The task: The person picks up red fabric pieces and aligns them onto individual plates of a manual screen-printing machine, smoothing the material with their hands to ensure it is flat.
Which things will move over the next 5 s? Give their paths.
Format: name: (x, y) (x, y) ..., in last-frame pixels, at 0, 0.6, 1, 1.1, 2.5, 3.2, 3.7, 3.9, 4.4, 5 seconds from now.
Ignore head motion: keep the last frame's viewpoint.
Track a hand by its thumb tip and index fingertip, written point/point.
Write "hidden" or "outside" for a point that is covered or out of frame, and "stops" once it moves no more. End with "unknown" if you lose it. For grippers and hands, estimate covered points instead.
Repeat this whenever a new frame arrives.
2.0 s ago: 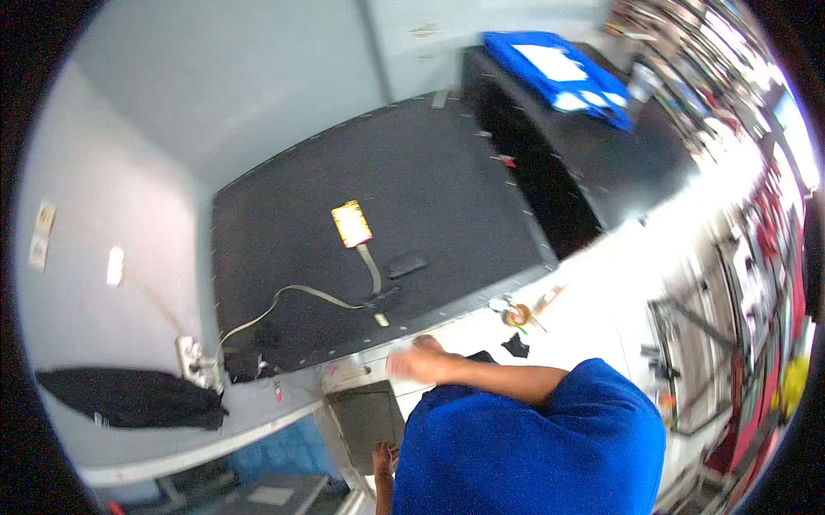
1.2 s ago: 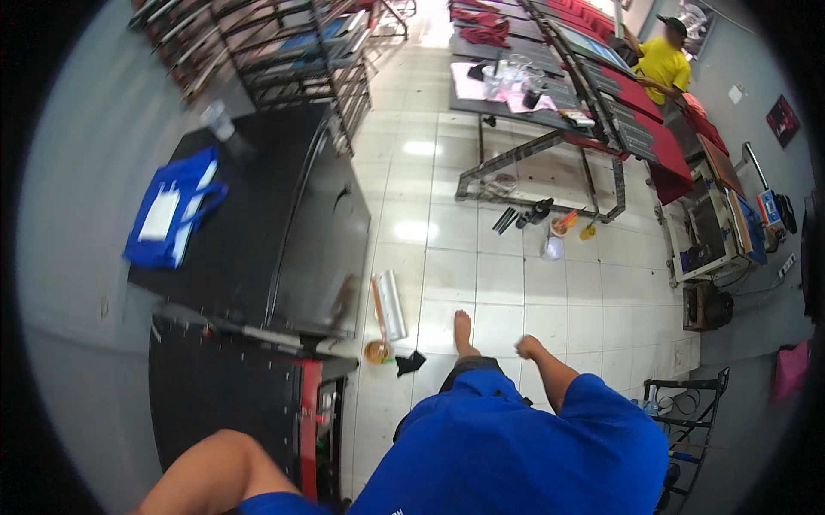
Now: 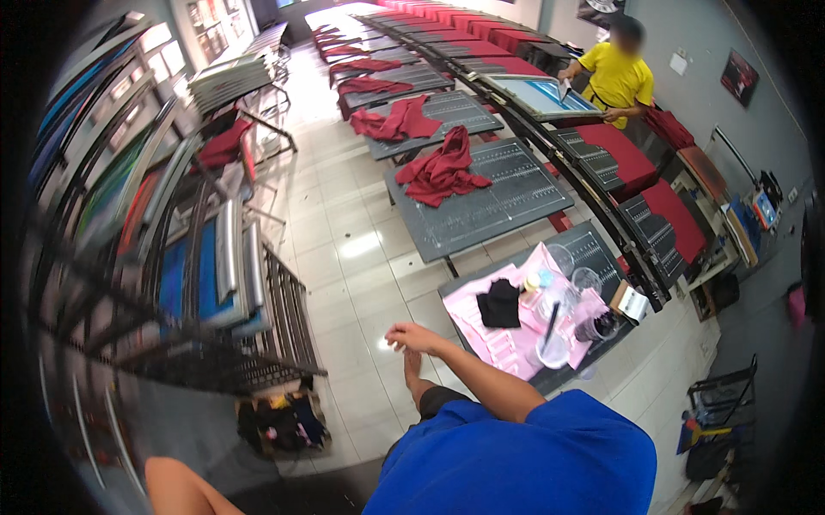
red fabric shirt panel: (441, 171) (441, 171) (449, 167) (453, 175) (506, 72) (516, 80) (489, 192) (478, 198) (472, 208) (445, 245)
left hand: outside/(348, 505) (274, 108)/(288, 110) (398, 181)/(407, 168) (405, 186)/(418, 170) (457, 38)/(448, 0) (427, 18)/(432, 18) (393, 152)/(398, 149) (387, 176)/(400, 175) (383, 184)/(383, 190) (351, 214)/(350, 215)
right hand: (388, 336)/(387, 339) (413, 191)/(420, 193) (418, 184)/(426, 188) (417, 191)/(426, 195) (474, 43)/(477, 23) (613, 82)/(626, 83) (473, 278)/(475, 272) (458, 287)/(464, 293) (435, 305)/(425, 308) (387, 335)/(388, 342)

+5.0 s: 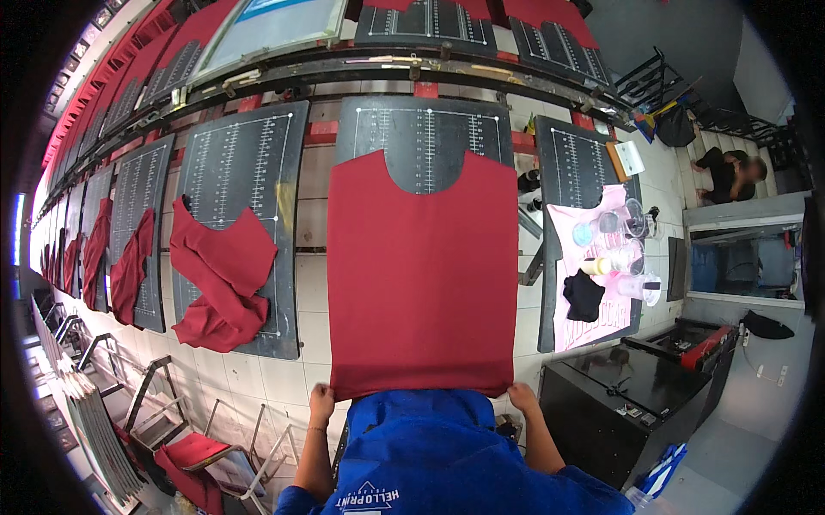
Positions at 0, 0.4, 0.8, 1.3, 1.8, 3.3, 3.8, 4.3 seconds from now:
red fabric shirt panel: (423, 283) (422, 277) (421, 286) (422, 299) (421, 300) (420, 282) stops
left hand: (330, 383)/(328, 380) (319, 363)/(335, 362) (318, 367)/(330, 369) (321, 368)/(318, 367) (370, 212)/(367, 203) (363, 182)/(353, 180) (330, 234)/(318, 219) (315, 321)/(331, 320)
right hand: (505, 381)/(506, 380) (524, 360)/(512, 362) (517, 354)/(505, 352) (506, 380)/(508, 382) (484, 222)/(489, 202) (488, 189)/(491, 187) (529, 203)/(545, 193) (519, 334)/(510, 337)

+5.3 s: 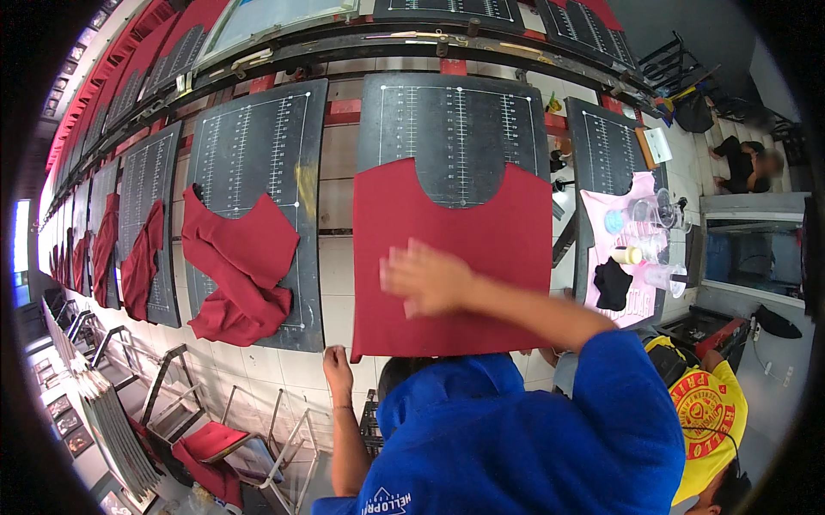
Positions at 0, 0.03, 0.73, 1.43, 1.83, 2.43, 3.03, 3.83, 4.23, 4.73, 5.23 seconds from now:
red fabric shirt panel: (240, 268) (240, 268) (240, 268) (240, 268) (236, 256) (131, 344) (87, 242) (267, 250) (285, 269) (251, 275) (247, 278)
left hand: (340, 346)/(344, 348) (339, 351)/(342, 353) (444, 270)/(425, 236) (335, 256)/(336, 236) (235, 302)/(232, 301) (111, 310)/(119, 313) (47, 265)/(43, 240) (205, 327)/(209, 328) (213, 334)/(215, 337) (195, 301)/(194, 295) (216, 198)/(215, 195)
right hand: (410, 311)/(387, 276) (401, 272)/(383, 232) (501, 207)/(504, 165) (347, 287)/(356, 248) (267, 300)/(276, 290) (116, 385)/(83, 310) (143, 267)/(158, 158) (352, 335)/(356, 321) (363, 361)/(366, 359) (314, 293)/(327, 274) (297, 193)/(301, 189)

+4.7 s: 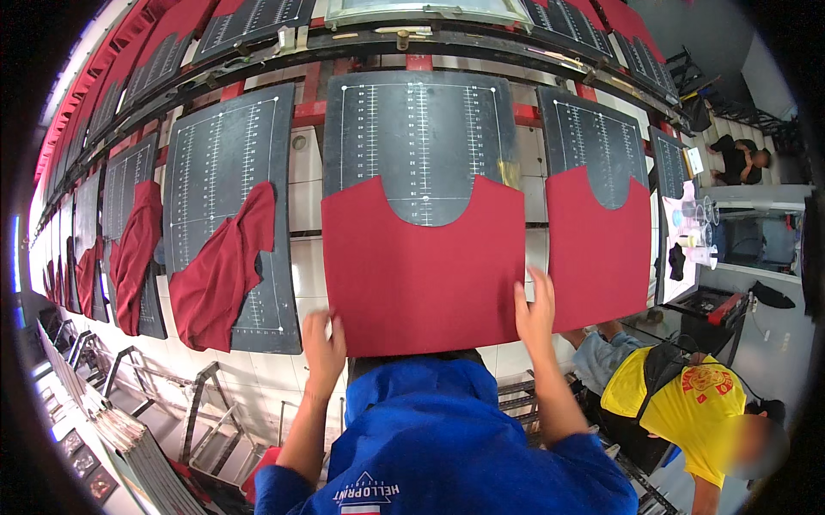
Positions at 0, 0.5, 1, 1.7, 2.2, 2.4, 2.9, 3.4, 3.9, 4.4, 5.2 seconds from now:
red fabric shirt panel: (425, 277) (428, 280) (424, 264) (427, 265) (424, 268) (424, 265) (425, 266) (599, 259) stops
left hand: (335, 319)/(331, 311) (373, 186)/(371, 182) (359, 168)/(347, 168) (349, 202)/(328, 169) (315, 302)/(328, 307) (315, 299)/(326, 307) (319, 300)/(330, 308) (324, 336)/(329, 330) (396, 341)/(374, 317) (370, 185)/(341, 160) (180, 301)/(188, 295)
right hand: (519, 285)/(530, 266) (498, 189)/(500, 185) (493, 165)/(497, 164) (510, 186)/(531, 161) (528, 308)/(520, 308) (527, 310)/(523, 311) (441, 281)/(449, 242) (358, 218)/(351, 176) (472, 230)/(461, 190) (450, 338)/(460, 302) (234, 344)/(238, 338)

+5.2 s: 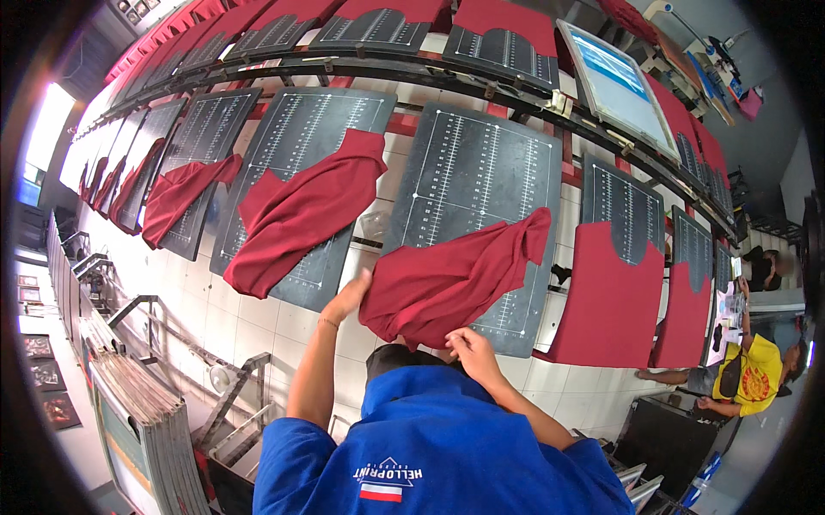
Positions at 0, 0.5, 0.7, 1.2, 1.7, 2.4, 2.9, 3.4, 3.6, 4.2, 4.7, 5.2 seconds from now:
red fabric shirt panel: (445, 281) (458, 293) (482, 238) (497, 202) (465, 227) (458, 245) (460, 272) (448, 310) (458, 280) (462, 268) (465, 266) (461, 274)
left hand: (375, 279)/(373, 276) (419, 332)/(421, 303) (368, 244)/(371, 230) (295, 284)/(293, 267) (361, 278)/(353, 273) (346, 316)/(354, 320) (346, 331)/(348, 338) (344, 352)/(341, 350) (388, 254)/(388, 236) (436, 174)/(427, 171) (419, 172)/(409, 162) (355, 286)/(363, 297)
right hand: (452, 340)/(450, 336) (449, 309)/(436, 302) (600, 203)/(585, 193) (674, 225)/(664, 207) (516, 266)/(532, 250) (529, 335)/(519, 333) (531, 367)/(518, 369) (500, 400)/(499, 403) (523, 310)/(521, 302) (536, 209)/(539, 209) (556, 209)/(570, 205) (543, 335)/(536, 341)

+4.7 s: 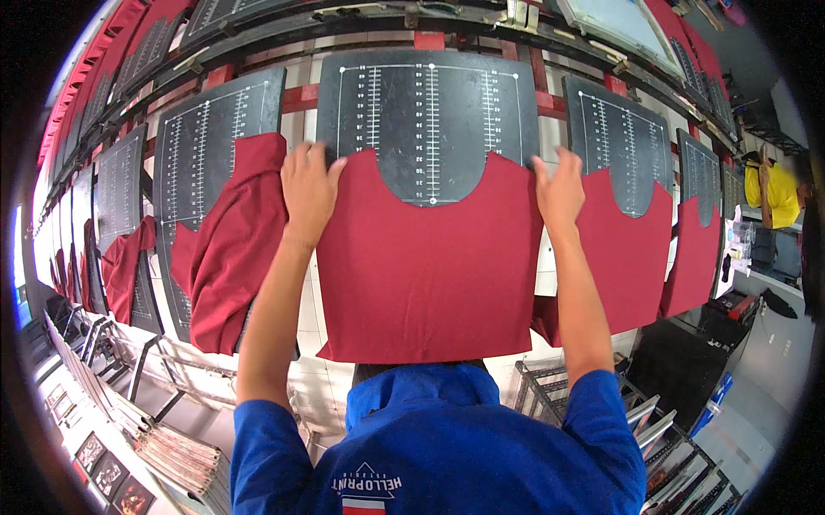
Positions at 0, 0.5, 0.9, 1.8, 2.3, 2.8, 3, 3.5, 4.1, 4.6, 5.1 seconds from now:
red fabric shirt panel: (232, 242) (232, 242) (232, 242) (232, 242) (232, 242) (238, 248) (257, 245) (274, 237) (251, 215) (229, 267) (209, 149)
left hand: (339, 164)/(322, 155) (316, 309)/(329, 316) (314, 310)/(327, 318) (333, 365)/(335, 364) (359, 415)/(362, 413) (214, 353)/(215, 349) (195, 305)/(192, 304) (201, 279)/(199, 280) (150, 263)/(182, 251) (117, 356)/(119, 335) (47, 220)/(54, 206)
right hand: (537, 164)/(555, 155) (539, 311)/(532, 315) (537, 312)/(546, 305) (326, 198)/(324, 152) (479, 187)/(477, 144) (405, 345)/(418, 309) (327, 333)/(344, 298) (271, 276)/(287, 271) (254, 304)/(250, 272) (286, 366)/(260, 322) (156, 104)/(167, 82)

